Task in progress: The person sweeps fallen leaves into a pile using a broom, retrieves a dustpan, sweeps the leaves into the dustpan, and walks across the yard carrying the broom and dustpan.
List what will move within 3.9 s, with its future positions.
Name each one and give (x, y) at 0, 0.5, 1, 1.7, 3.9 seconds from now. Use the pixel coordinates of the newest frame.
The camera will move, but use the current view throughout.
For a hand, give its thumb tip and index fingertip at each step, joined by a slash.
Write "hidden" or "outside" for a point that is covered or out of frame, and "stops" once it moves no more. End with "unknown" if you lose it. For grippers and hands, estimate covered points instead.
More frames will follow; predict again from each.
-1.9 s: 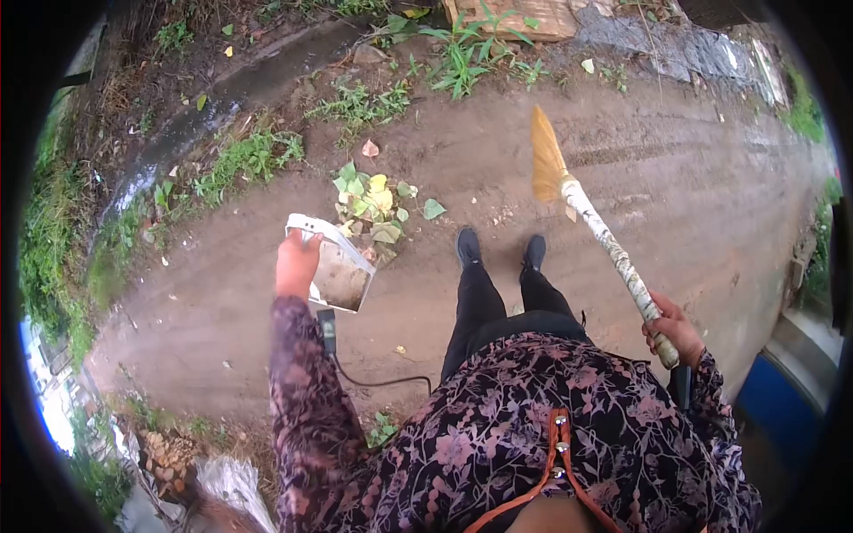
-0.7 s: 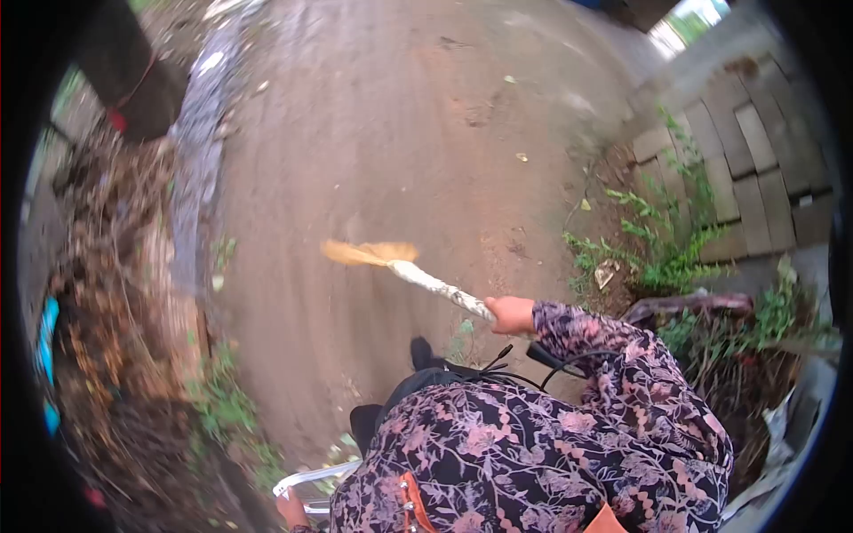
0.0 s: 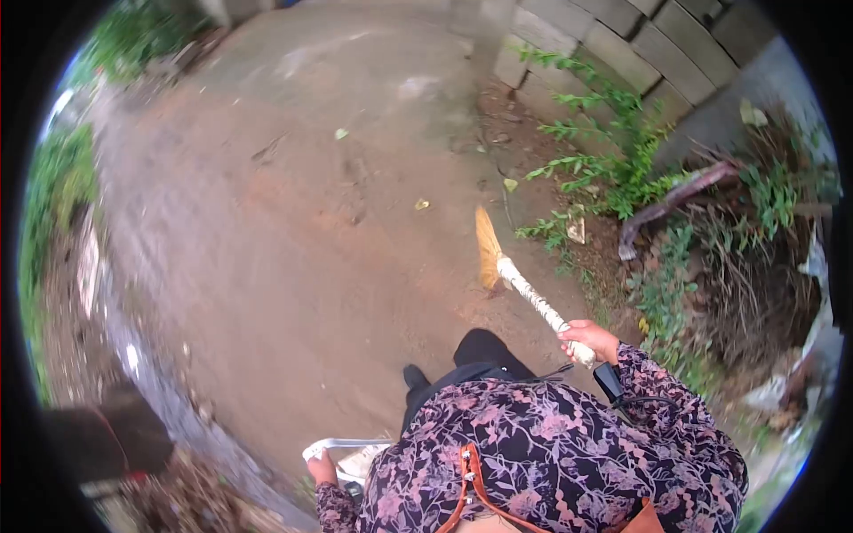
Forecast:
straw broom with white wrapped handle: (517, 281) (485, 127) (453, 26) outside hidden
white long-handled dustpan: (355, 461) (289, 227) (297, 101) (316, 18) hidden
left hand: (325, 444)/(322, 448) (270, 233)/(263, 234) unknown
right hand: (562, 328)/(562, 330) (531, 167)/(530, 169) unknown

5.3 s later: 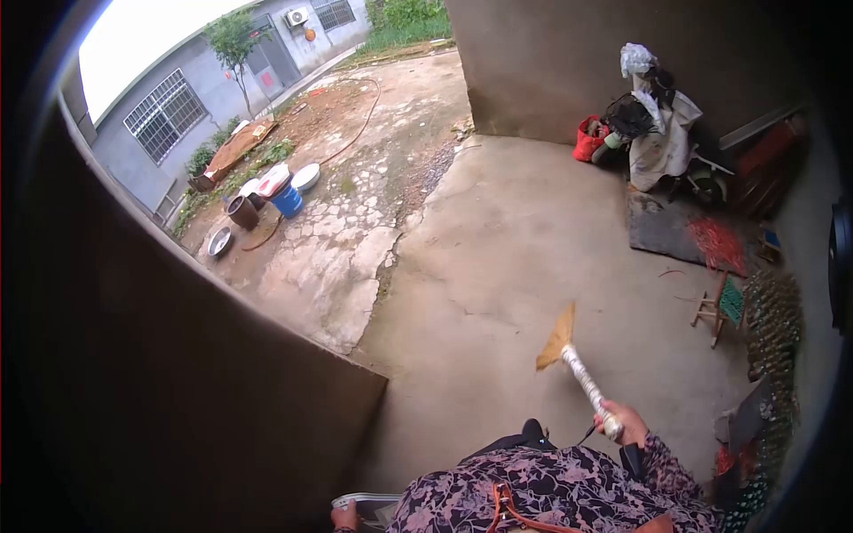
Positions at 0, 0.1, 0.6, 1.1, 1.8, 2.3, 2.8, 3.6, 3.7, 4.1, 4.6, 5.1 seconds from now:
straw broom with white wrapped handle: (577, 369) (561, 302) (469, 160) (404, 108) (376, 104) (369, 114) (376, 112) (385, 117) (382, 118) (385, 105) (401, 88) (400, 96)
white long-handled dustpan: (371, 508) (364, 485) (340, 338) (320, 214) (337, 129) (344, 124) (356, 120) (365, 119) (366, 119) (366, 117) (374, 103) (385, 95)
left hand: (353, 498)/(353, 503) (352, 475)/(351, 482) (345, 326)/(343, 335) (318, 211)/(313, 218) (335, 131)/(334, 133) (354, 118)/(353, 121) (362, 117)/(360, 120) (364, 119)/(362, 121) (363, 118)/(361, 121) (364, 117)/(361, 120) (370, 104)/(368, 106) (383, 96)/(382, 98)
right hand: (603, 400)/(598, 406) (586, 328)/(581, 335) (480, 160)/(480, 168) (412, 107)/(412, 112) (386, 98)/(388, 100) (384, 96)/(386, 100) (388, 102)/(390, 104) (398, 108)/(400, 110) (396, 109)/(397, 113) (400, 95)/(401, 98) (407, 87)/(409, 90) (407, 93)/(410, 95)

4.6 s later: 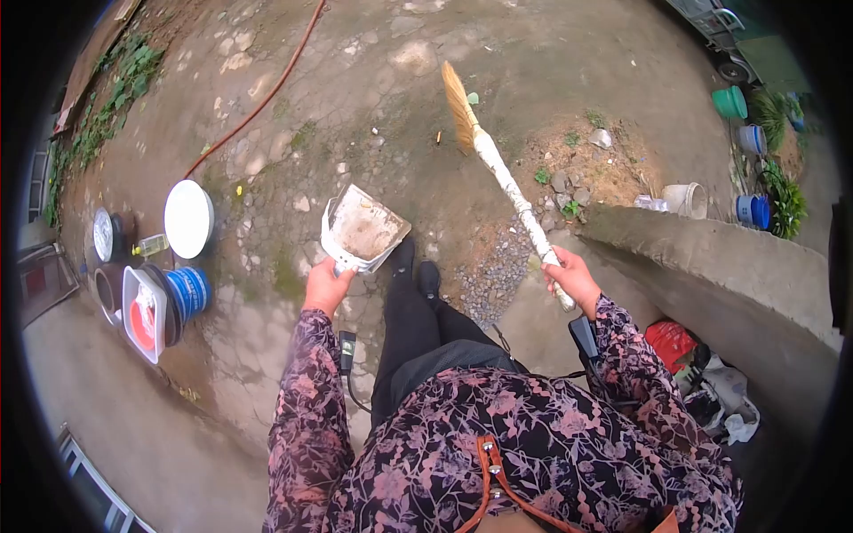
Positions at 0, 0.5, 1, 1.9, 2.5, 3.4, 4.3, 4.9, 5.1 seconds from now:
straw broom with white wrapped handle: (501, 173) (470, 139) (526, 102) outside outside hidden hidden hidden hidden
white long-handled dustpan: (365, 228) (407, 115) (415, 91) outside outside hidden hidden hidden hidden
left hand: (353, 266)/(343, 258) (401, 143)/(393, 137) (387, 109)/(380, 105) outside outside unknown
right hand: (543, 265)/(540, 251) (519, 211)/(518, 201) (593, 189)/(587, 177) outside outside unknown

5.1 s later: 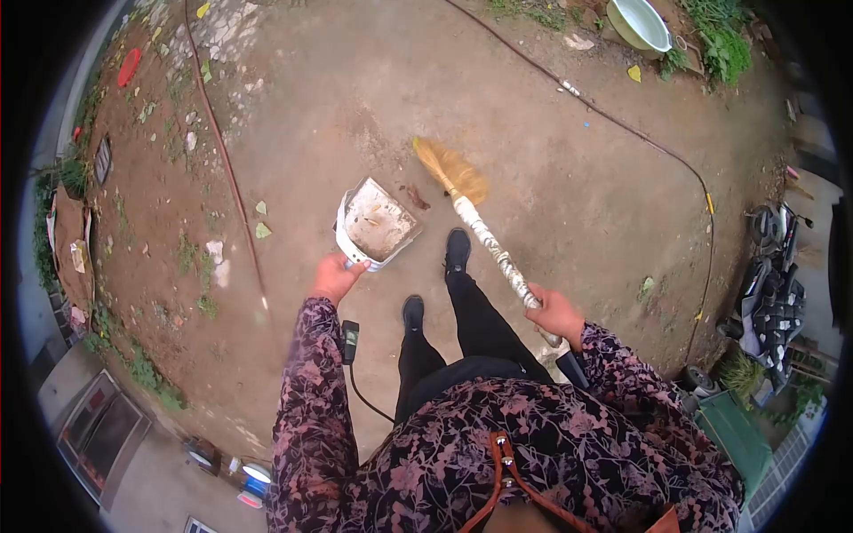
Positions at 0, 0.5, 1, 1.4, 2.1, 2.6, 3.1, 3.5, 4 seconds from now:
straw broom with white wrapped handle: (480, 231) (454, 175) (369, 144) outside hidden hidden hidden hidden hidden
white long-handled dustpan: (377, 224) (361, 222) (332, 204) (240, 91) (163, 12) hidden hidden hidden hidden
reddish-brown dry leaf: (416, 197) (385, 234) (384, 233) (327, 163) (239, 80) (195, 39) (169, 1) hidden hidden
dark brown dry leaf: (453, 189) (401, 225) (393, 218) (317, 123) (211, 47) (172, 6) outside hidden hidden
pale green leaf: (418, 191) (366, 233) (351, 232) (299, 171) (219, 73) (177, 20) outside hidden hidden
left hand: (368, 259)/(359, 257) (348, 268)/(341, 263) (315, 251)/(312, 249) (204, 159)/(210, 169) (136, 40)/(136, 43) unknown
right hand: (533, 308)/(531, 284) (535, 276)/(530, 242) (546, 180)/(523, 161) outside unknown

